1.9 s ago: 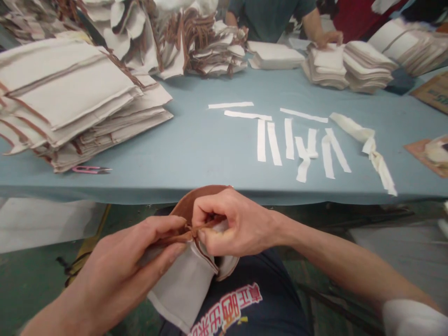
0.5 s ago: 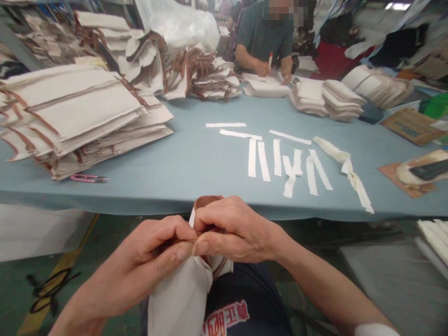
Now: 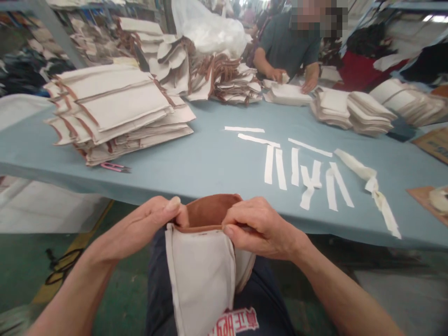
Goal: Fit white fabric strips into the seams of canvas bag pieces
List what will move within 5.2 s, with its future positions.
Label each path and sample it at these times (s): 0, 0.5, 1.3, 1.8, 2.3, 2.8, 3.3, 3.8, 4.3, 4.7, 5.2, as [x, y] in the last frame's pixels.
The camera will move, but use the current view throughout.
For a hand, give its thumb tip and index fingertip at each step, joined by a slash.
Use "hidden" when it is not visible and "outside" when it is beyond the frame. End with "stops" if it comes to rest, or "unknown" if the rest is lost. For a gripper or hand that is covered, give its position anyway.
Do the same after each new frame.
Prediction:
cream canvas bag with brown lining: [203, 266] [202, 266] [207, 277] [217, 272] [217, 270] [210, 268] [207, 270] [207, 271] [223, 269] [223, 273] [220, 271]
left hand: [185, 203]/[176, 241] [204, 238]/[191, 241] [203, 237]/[188, 247] [207, 236]/[197, 249] [200, 235]/[188, 252] [186, 232]/[188, 241] [176, 233]/[173, 248] [178, 230]/[185, 242] [187, 236]/[194, 227] [196, 227]/[195, 236] [201, 234]/[188, 246]
right hand: [226, 227]/[233, 240] [206, 209]/[209, 219] [201, 235]/[213, 235] [211, 234]/[218, 233] [201, 228]/[205, 226] [203, 234]/[212, 231] [198, 230]/[197, 233] [197, 229]/[201, 232] [215, 237]/[216, 235] [214, 238]/[216, 238] [214, 231]/[212, 239]

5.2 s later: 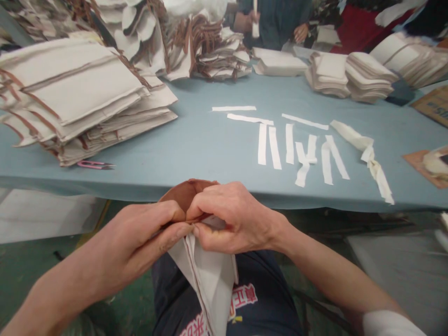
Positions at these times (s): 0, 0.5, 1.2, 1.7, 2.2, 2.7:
cream canvas bag with brown lining: [206, 264] [202, 261] [204, 258] [214, 257] [214, 244] [216, 244]
left hand: [184, 229]/[173, 242] [181, 216]/[162, 242] [184, 209]/[171, 234] [185, 203]/[174, 230] [195, 198]/[185, 227] [184, 193]/[190, 231]
right hand: [197, 224]/[197, 233] [187, 218]/[194, 230] [191, 206]/[201, 215] [197, 209]/[201, 214] [187, 217]/[210, 207] [195, 223]/[212, 206]

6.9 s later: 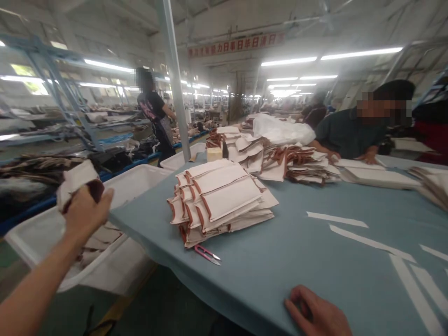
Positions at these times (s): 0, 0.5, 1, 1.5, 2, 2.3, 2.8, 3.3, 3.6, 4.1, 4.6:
cream canvas bag with brown lining: [79, 187] [120, 220] [120, 220] [120, 220] hidden hidden hidden hidden hidden hidden hidden
cream canvas bag with brown lining: [227, 196] [227, 193] [223, 175] [329, 255] outside outside outside outside outside outside outside
left hand: [114, 188]/[107, 190] [206, 187]/[202, 187] [207, 175]/[207, 178] [217, 178]/[210, 173] outside outside outside unknown
right hand: [286, 298]/[292, 309] [283, 283]/[284, 281] [244, 185]/[236, 176] [391, 235]/[349, 235] outside outside unknown

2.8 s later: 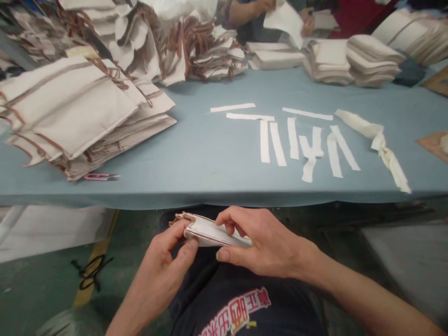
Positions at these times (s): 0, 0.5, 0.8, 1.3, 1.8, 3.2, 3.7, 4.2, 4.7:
cream canvas bag with brown lining: [210, 233] [222, 243] [221, 243] [215, 244] [218, 241] [203, 230] [192, 241] [192, 239] [197, 254]
left hand: [198, 237]/[206, 240] [209, 235]/[215, 247] [205, 234]/[209, 245] [203, 233]/[208, 242] [204, 229]/[209, 244] [198, 227]/[201, 241] [193, 239]/[193, 246] [195, 235]/[193, 247] [182, 241]/[182, 253]
right hand: [211, 258]/[216, 232] [203, 255]/[217, 233] [203, 243]/[213, 232] [202, 234]/[210, 234] [205, 229]/[209, 233] [202, 234]/[205, 231] [187, 252]/[199, 241] [197, 246]/[195, 235] [179, 239]/[174, 232]

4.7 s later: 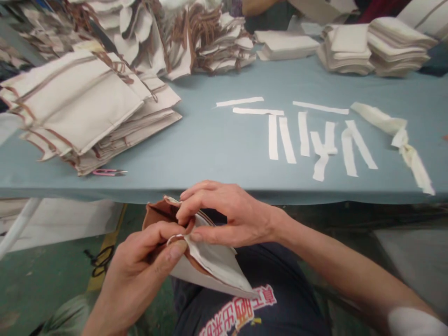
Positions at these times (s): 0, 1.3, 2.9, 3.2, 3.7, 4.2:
cream canvas bag with brown lining: [202, 252] [213, 259] [216, 282] [223, 278] [235, 270] [242, 267]
left hand: [187, 240]/[187, 251] [193, 225]/[191, 249] unknown
right hand: [184, 238]/[179, 230] [196, 227]/[192, 223] [177, 243]/[195, 235] [198, 231]/[210, 231] [213, 238]/[227, 232] [228, 233]/[233, 236]

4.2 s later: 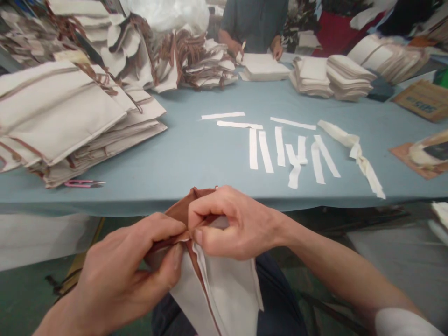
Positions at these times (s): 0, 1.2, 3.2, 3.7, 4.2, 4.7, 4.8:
cream canvas bag with brown lining: [214, 275] [200, 276] hidden hidden hidden hidden [196, 197]
white fabric strip: [223, 115] [223, 115] [223, 115] [221, 110] [219, 116] [184, 101] [189, 125]
left hand: [175, 242]/[179, 241] [177, 218]/[168, 253] unknown
right hand: [200, 242]/[205, 245] [181, 230]/[190, 232] [244, 199]/[242, 198] [228, 107]/[227, 106] [197, 114]/[198, 110] [190, 86]/[187, 94] [195, 106]/[194, 115]

